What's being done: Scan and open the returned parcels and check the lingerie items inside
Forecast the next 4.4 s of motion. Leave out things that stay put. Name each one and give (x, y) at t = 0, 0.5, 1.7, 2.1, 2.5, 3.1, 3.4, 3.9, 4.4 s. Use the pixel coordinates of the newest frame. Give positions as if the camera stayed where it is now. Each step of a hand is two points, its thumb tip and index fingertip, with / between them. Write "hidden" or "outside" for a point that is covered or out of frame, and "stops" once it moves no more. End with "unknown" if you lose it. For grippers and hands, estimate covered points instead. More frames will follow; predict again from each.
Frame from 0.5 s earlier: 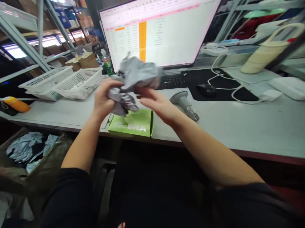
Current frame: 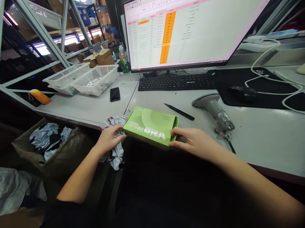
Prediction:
green BRA box sleeve: (150, 125) (125, 120) (119, 115) stops
green box tray: (175, 128) (169, 132) (175, 133) stops
crumpled grey mailer bag: (114, 141) (103, 139) (83, 139) (123, 155) (105, 171) (98, 174) (87, 192) (122, 154) (108, 172)
yellow zip pouch: hidden (166, 127) (192, 92) (165, 129) (155, 138) (154, 138) (141, 163) (147, 168) (187, 169)
left hand: (124, 132)/(122, 129) (106, 128)/(104, 128) (93, 127)/(91, 122) (138, 130)/(135, 128) (127, 132)/(125, 140) (120, 133)/(115, 143) (126, 153)/(114, 162) (150, 152)/(138, 151) (128, 155)/(118, 161)
right hand: (167, 142)/(172, 139) (185, 150)/(191, 143) (201, 100)/(187, 102) (166, 141)/(155, 127) (179, 135)/(167, 124) (179, 129)/(180, 135) (183, 127)/(172, 106) (151, 152)/(157, 160) (236, 116)/(226, 135)

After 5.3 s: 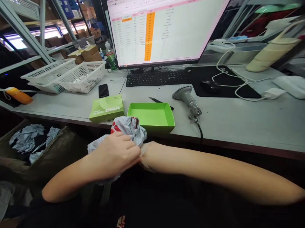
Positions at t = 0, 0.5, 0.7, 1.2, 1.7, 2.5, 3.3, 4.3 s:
crumpled grey mailer bag: (123, 136) (78, 140) (105, 160) (93, 158) (85, 149) (121, 180) (101, 176) (94, 165)
yellow zip pouch: (147, 158) (136, 145) (131, 140) (122, 129) (95, 117) (161, 176) (143, 190) (140, 189)
beige adhesive bra: hidden hidden hidden (158, 157) (159, 135) (141, 143) (138, 142) (138, 149)
left hand: (142, 158)/(130, 159) (97, 142)/(94, 125) (115, 142)/(115, 129) (92, 123)/(91, 125) (77, 121)/(74, 119) (136, 154)/(140, 147) (117, 149)/(118, 155) (111, 145)/(113, 155)

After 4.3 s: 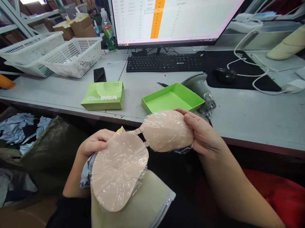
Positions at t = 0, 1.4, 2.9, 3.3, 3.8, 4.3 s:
crumpled grey mailer bag: (88, 171) (99, 179) (111, 180) (114, 178) (106, 161) (111, 164)
yellow zip pouch: (145, 203) (163, 213) (151, 198) (157, 190) (125, 130) (122, 129)
beige adhesive bra: (142, 149) (147, 158) (151, 155) (159, 132) (222, 104) (162, 158)
left hand: (109, 145)/(112, 155) (123, 160)/(120, 166) (134, 150)/(133, 156) (133, 145)/(136, 149) (99, 128)/(92, 118) (103, 135)/(95, 124)
right hand: (180, 114)/(173, 111) (163, 124)/(155, 114) (154, 150)/(141, 136) (169, 120)/(156, 114) (198, 97)/(186, 103) (164, 145)/(155, 145)

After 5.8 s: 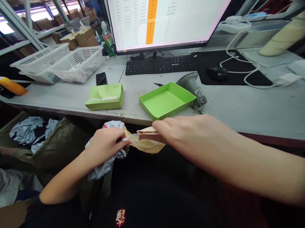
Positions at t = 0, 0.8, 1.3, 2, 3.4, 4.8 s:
crumpled grey mailer bag: (107, 152) (120, 151) (126, 174) (124, 174) (125, 177) (122, 165)
yellow zip pouch: (145, 143) (148, 144) (145, 148) (143, 146) (141, 135) (162, 146)
beige adhesive bra: (150, 135) (151, 134) (160, 169) (155, 164) (147, 155) hidden
left hand: (128, 139)/(120, 143) (129, 127)/(130, 134) (147, 165)/(147, 159) (142, 164)/(143, 161) (146, 151)/(147, 157) (137, 156)/(139, 147)
right hand: (166, 138)/(163, 137) (155, 131)/(142, 118) (150, 152)/(140, 141) (155, 157)/(151, 151) (153, 149)/(151, 147) (182, 134)/(175, 132)

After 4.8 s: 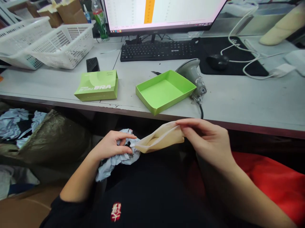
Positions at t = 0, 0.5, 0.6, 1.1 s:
crumpled grey mailer bag: (118, 158) (123, 147) (123, 147) (116, 146)
yellow zip pouch: (160, 138) (146, 139) (147, 141) (144, 145)
left hand: (133, 149)/(135, 139) (142, 143)/(138, 147) (143, 144)/(139, 147) (131, 142)/(128, 147)
right hand: (181, 126)/(174, 124) (153, 142)/(147, 138) (144, 145)/(142, 143) (162, 137)/(162, 140)

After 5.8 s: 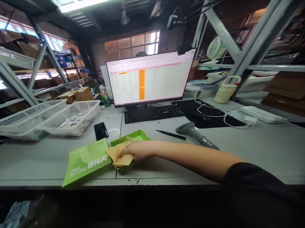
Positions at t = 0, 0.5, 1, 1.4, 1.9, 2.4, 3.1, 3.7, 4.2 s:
green box tray: (131, 147) (131, 147) (129, 147) (125, 143) stops
yellow zip pouch: (119, 154) (129, 153) (125, 147) (121, 141) stops
black computer mouse: (200, 118) (198, 107) (201, 118) (202, 118) (202, 117) stops
right hand: (132, 160)/(118, 157) (187, 110)/(185, 107) (196, 116)/(195, 114) (198, 116)/(197, 114) (197, 116)/(197, 114) (197, 116)/(197, 114) (198, 116)/(198, 113) (197, 115)/(197, 114) (195, 116)/(196, 114)

